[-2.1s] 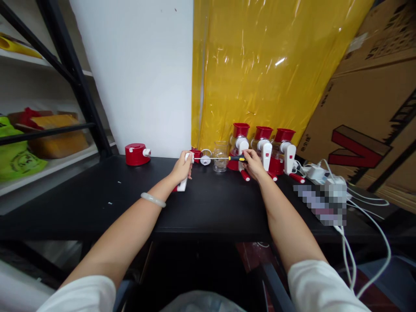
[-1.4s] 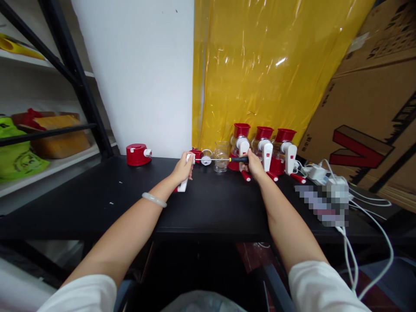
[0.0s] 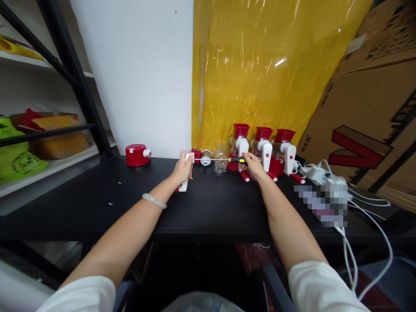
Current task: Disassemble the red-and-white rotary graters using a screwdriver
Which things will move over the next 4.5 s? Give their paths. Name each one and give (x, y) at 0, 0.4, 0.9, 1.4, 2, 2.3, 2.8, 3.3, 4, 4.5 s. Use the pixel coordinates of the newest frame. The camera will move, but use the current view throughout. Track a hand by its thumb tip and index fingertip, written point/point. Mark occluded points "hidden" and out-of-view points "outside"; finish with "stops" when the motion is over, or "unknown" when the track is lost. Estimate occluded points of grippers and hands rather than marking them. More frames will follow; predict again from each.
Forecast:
right hand: (242, 151)/(242, 157) (243, 153)/(245, 153) (246, 156)/(250, 150) (252, 145)/(246, 156) (243, 155)/(244, 152) (244, 158)/(246, 152) (248, 150)/(247, 152) (242, 151)/(243, 157) (245, 156)/(249, 152) (248, 147)/(243, 155)

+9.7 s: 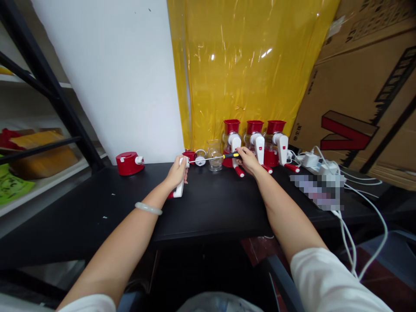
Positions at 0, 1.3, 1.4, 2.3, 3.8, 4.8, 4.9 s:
right hand: (236, 147)/(239, 152) (240, 143)/(237, 144) (243, 140)/(237, 148) (235, 152)/(237, 149) unknown

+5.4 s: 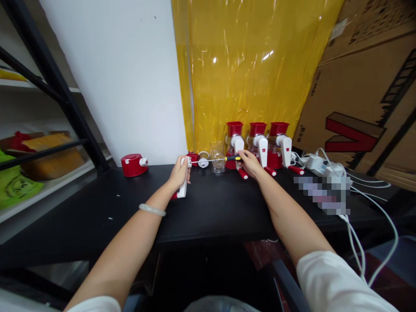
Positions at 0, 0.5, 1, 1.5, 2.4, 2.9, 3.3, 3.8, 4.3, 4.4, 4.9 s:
right hand: (238, 151)/(239, 154) (239, 150)/(240, 151) (239, 151)/(240, 160) (239, 156)/(239, 166) (239, 152)/(241, 160) unknown

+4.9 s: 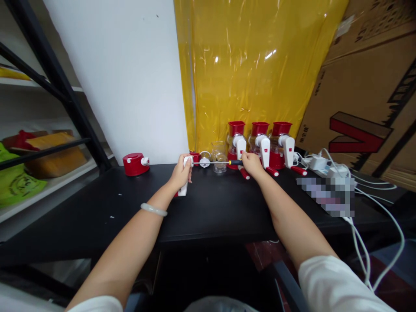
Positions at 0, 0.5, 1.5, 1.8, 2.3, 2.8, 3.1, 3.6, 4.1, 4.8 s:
right hand: (242, 152)/(242, 163) (243, 151)/(245, 160) (244, 149)/(243, 159) (243, 149)/(242, 157) (242, 149)/(242, 154) unknown

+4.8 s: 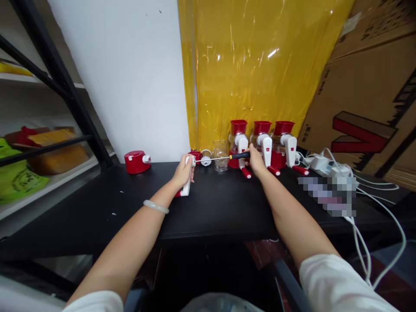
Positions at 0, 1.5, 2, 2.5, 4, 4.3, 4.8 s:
right hand: (249, 145)/(246, 154) (246, 152)/(252, 144) (251, 145)/(250, 142) (250, 142)/(252, 145) (261, 140)/(257, 146) (254, 141)/(248, 148) (245, 144)/(244, 151)

